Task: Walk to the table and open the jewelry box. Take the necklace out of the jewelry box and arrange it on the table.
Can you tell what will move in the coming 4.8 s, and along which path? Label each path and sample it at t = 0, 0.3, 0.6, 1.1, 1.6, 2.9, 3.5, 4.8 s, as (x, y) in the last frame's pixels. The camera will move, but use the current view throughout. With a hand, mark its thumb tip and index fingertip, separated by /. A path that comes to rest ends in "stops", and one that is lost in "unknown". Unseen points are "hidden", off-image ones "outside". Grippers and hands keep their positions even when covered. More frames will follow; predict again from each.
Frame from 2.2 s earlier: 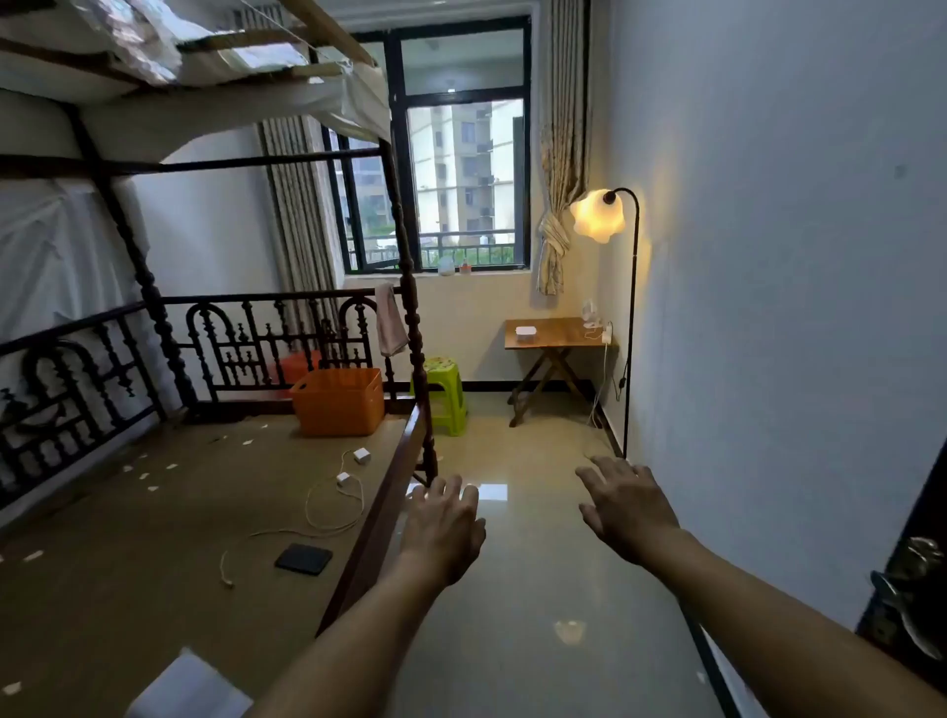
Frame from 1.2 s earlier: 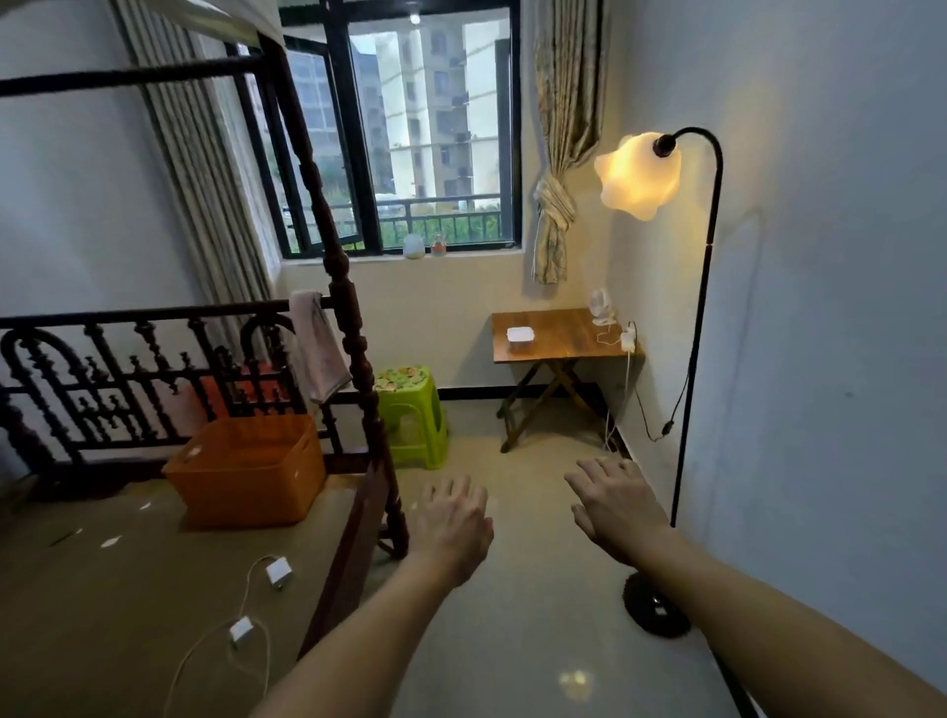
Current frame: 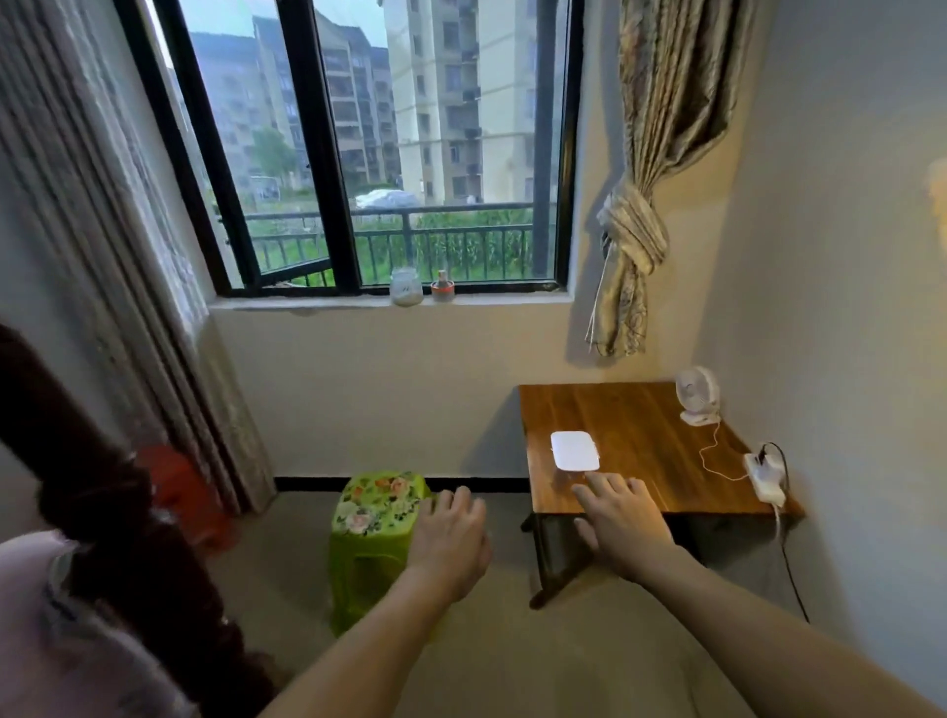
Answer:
clear jewelry box with white lid: (574, 453) (574, 453) (574, 453) (574, 453) (574, 453) (571, 451) (552, 439) (559, 445)
left hand: (491, 528)/(477, 513) (486, 436)/(478, 426) (477, 395)/(471, 390) (503, 366)/(504, 364) (552, 382)/(557, 381) (576, 436)/(589, 436) (543, 424)/(561, 426) (539, 425)/(564, 426)
right hand: (570, 518)/(569, 483) (539, 437)/(539, 418) (520, 402)/(520, 391) (536, 382)/(543, 376) (576, 405)/(586, 404) (582, 450)/(594, 455) (536, 443)/(559, 445) (592, 442)/(597, 448)

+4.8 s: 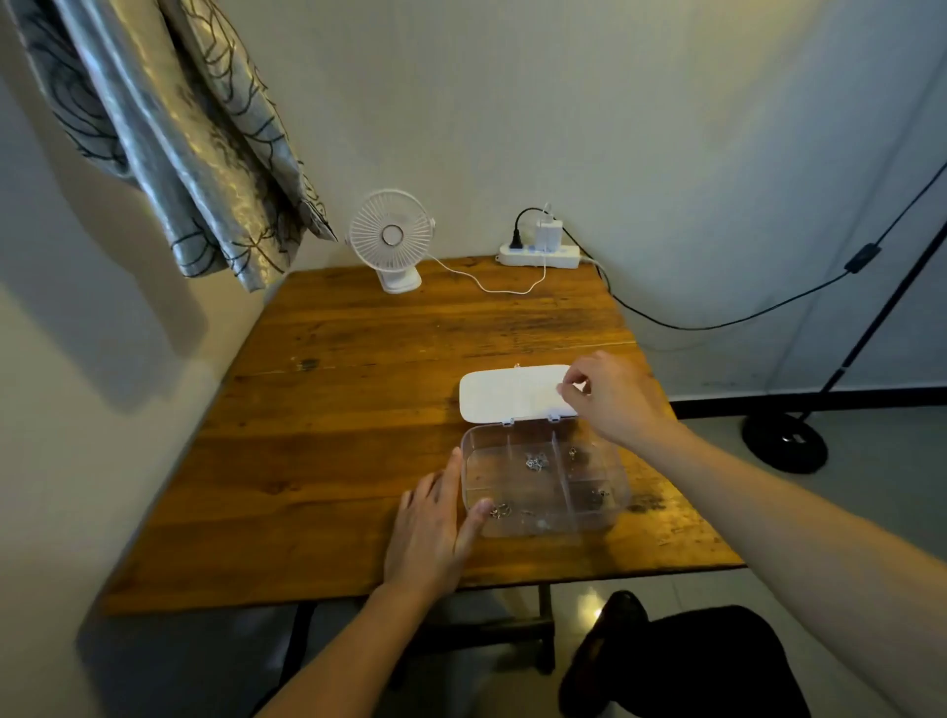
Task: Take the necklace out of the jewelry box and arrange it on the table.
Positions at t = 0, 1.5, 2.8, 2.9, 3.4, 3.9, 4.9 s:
thin dark chain necklace: (576, 454) hidden (580, 472) (580, 473) (536, 433) (379, 438) (330, 410)
left hand: (485, 501)/(457, 444) (485, 500)/(458, 452) (482, 495)/(463, 458) (482, 495)/(463, 458) (464, 482)/(454, 465) (345, 453)/(392, 456) (305, 467)/(314, 470)
right hand: (560, 379)/(566, 378) (562, 471)/(565, 468) (573, 484)/(565, 475) (572, 484)/(565, 476) (524, 396)/(523, 394) (363, 368)/(359, 369) (356, 358)/(353, 358)

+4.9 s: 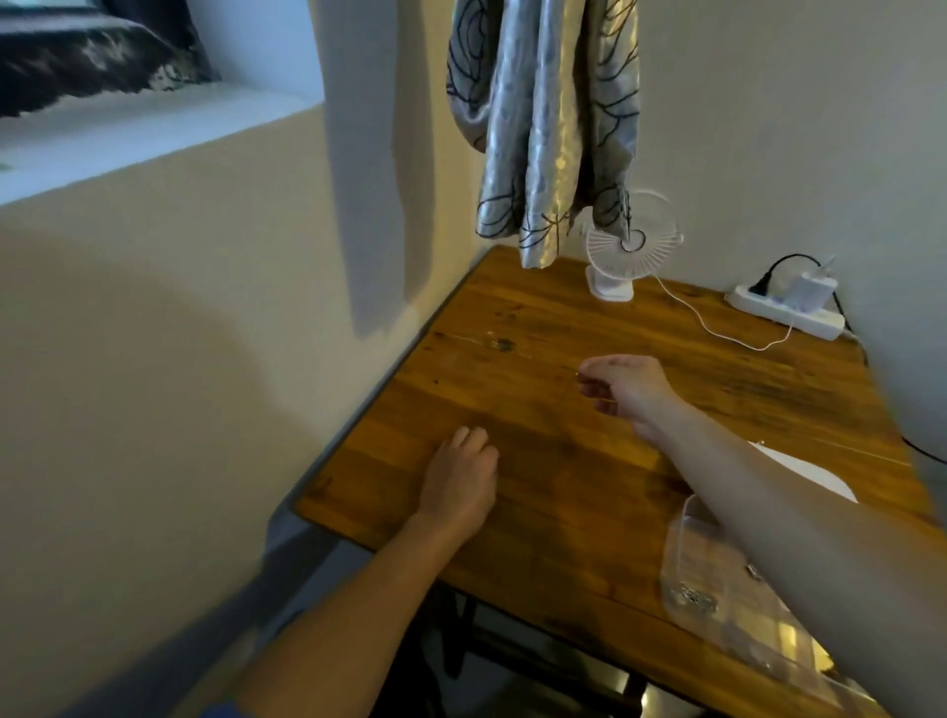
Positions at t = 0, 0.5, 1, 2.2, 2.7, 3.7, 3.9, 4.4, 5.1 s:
thin dark chain necklace: (533, 407) (456, 453) (464, 457) stops
silver necklace with round charm: hidden hidden hidden (707, 631) (686, 570) (545, 558) (544, 555) (576, 552) (657, 502)
left hand: (495, 455)/(498, 460) (434, 518)/(427, 527) (434, 528)/(420, 536) (611, 595)/(598, 558) (564, 592)/(566, 559) (474, 608)/(495, 555) (473, 611)/(495, 557) (475, 609)/(499, 554) (650, 526)/(650, 496)
right hand: (585, 367)/(579, 364) (490, 394)/(491, 396) (532, 390)/(536, 377) (687, 633)/(689, 620) (679, 526)/(673, 514) (550, 560)/(549, 540) (539, 556)/(544, 534) (570, 525)/(571, 534) (675, 477)/(654, 466)

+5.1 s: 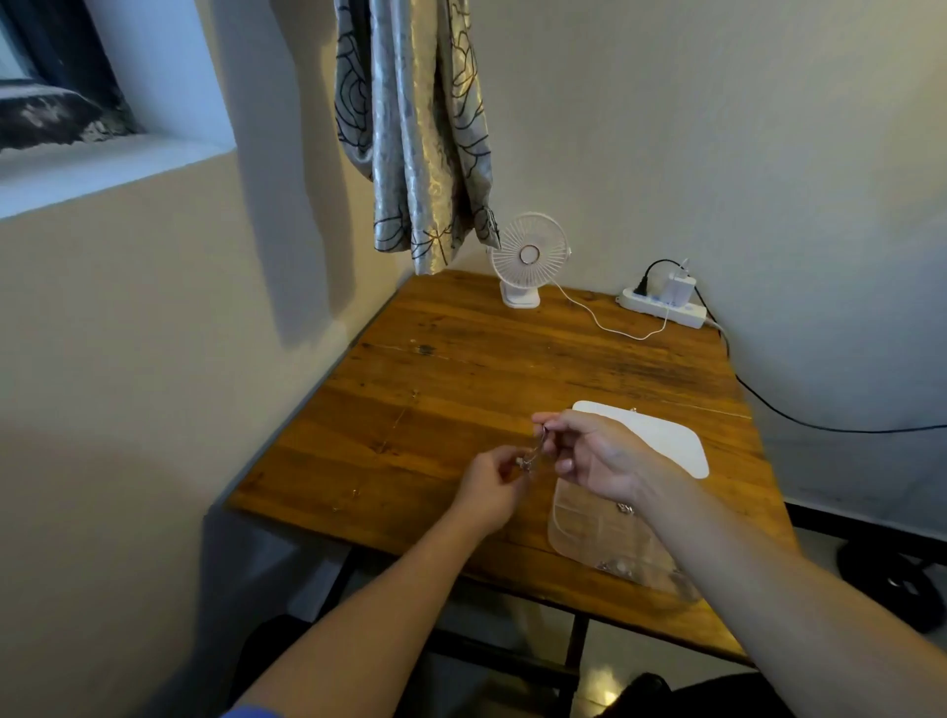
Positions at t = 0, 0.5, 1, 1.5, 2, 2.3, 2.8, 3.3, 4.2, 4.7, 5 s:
silver necklace with round charm: (531, 452) (528, 464) (431, 470) (420, 454) (426, 448) stops
silver necklace with white pendant: (617, 567) (617, 567) (617, 567) (617, 567) (617, 567) (617, 567) (636, 559) (656, 549) (478, 505) (475, 500) (521, 490)
left hand: (533, 476)/(535, 453) (482, 478)/(491, 480) (383, 525)/(386, 522) (394, 503)/(396, 509) (471, 495)/(465, 475) (561, 512)/(555, 488) (556, 515)/(555, 502) (559, 513)/(555, 500) (440, 555)/(435, 513) (447, 547)/(440, 515) (506, 510)/(497, 481)
right hand: (543, 429)/(529, 424) (562, 416)/(557, 404) (490, 394)/(483, 386) (456, 383)/(452, 384) (546, 396)/(542, 397) (605, 519)/(622, 528) (610, 564)/(614, 558) (631, 545)/(640, 538) (482, 485)/(475, 473) (496, 487)/(491, 482) (543, 465)/(538, 470)

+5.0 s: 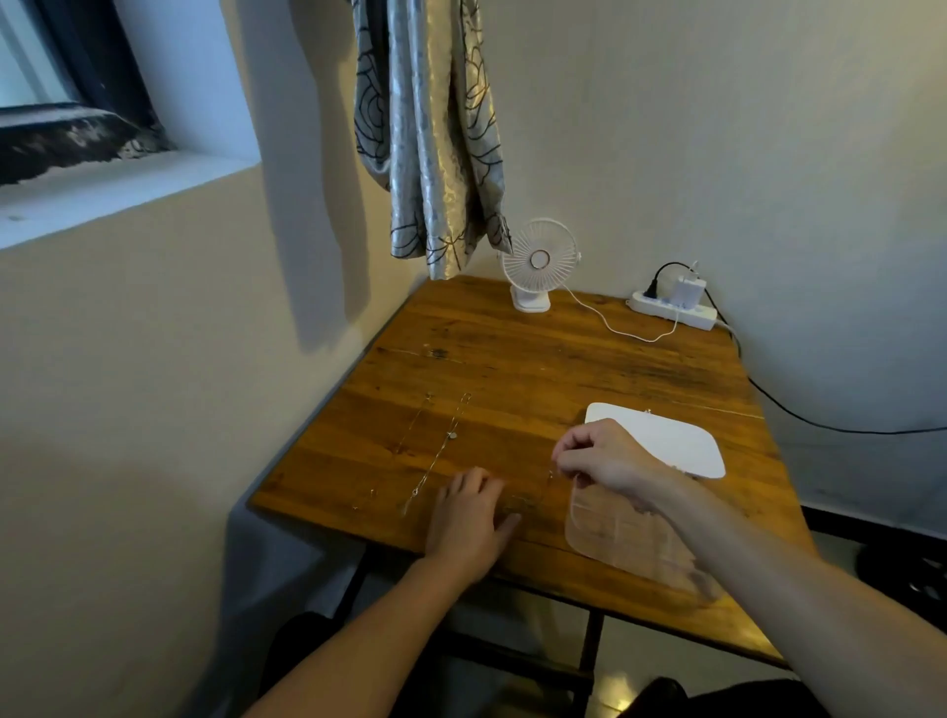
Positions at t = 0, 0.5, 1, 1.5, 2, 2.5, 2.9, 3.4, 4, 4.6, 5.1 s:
silver necklace with white pendant: (536, 489) (551, 474) (473, 465) (489, 421) (487, 442) stops
fine chain necklace with small pendant: (701, 565) (701, 565) (701, 565) (701, 565) (701, 565) (701, 565) (701, 565) (704, 568) (708, 573) (633, 460) (510, 510)
left hand: (521, 509)/(511, 481) (518, 503)/(514, 490) (462, 515)/(457, 503) (495, 450)/(481, 420) (474, 488)/(479, 476) (469, 504)/(471, 501) (579, 530)/(571, 477) (605, 545)/(589, 497) (613, 531)/(594, 496) (531, 519)/(539, 509) (462, 546)/(469, 537)
right hand: (557, 464)/(552, 468) (599, 427)/(590, 427) (496, 413)/(483, 406) (504, 405)/(492, 393) (505, 403)/(494, 399) (499, 398)/(500, 389) (623, 451)/(624, 456) (684, 579)/(687, 568) (694, 582)/(696, 573) (632, 439)/(621, 438) (506, 511)/(500, 497)

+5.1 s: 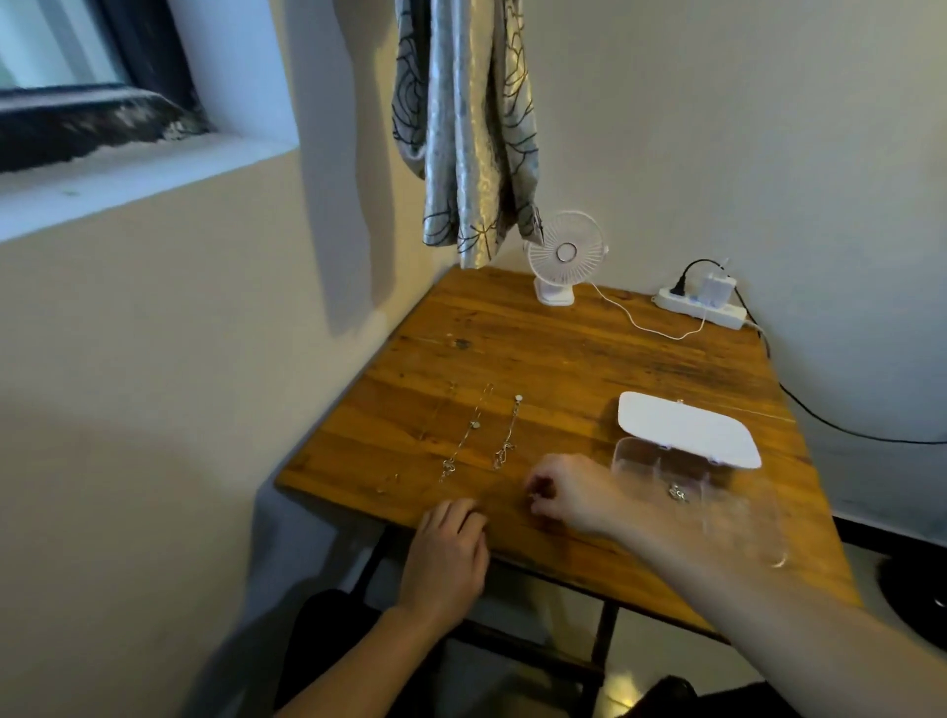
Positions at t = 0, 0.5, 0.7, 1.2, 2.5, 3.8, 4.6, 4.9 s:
fine chain necklace with small pendant: (533, 500) (540, 502) (565, 486) (610, 474) (527, 452) (531, 467) stops
shiny silver chain necklace: (676, 491) (676, 491) (676, 491) (676, 491) hidden (678, 503) (567, 511) (553, 524)
left hand: (485, 533)/(491, 525) (485, 535)/(489, 528) (498, 515)/(503, 506) (583, 494)/(584, 484) (524, 516)/(510, 516) (640, 521)/(647, 500) (493, 512)/(500, 494) (480, 522)/(484, 505)
right hand: (529, 502)/(523, 488) (536, 491)/(537, 483) (564, 469)/(568, 462) (642, 453)/(639, 445) (544, 406)/(543, 392) (683, 514)/(664, 503) (579, 502)/(567, 490) (573, 497)/(549, 495)

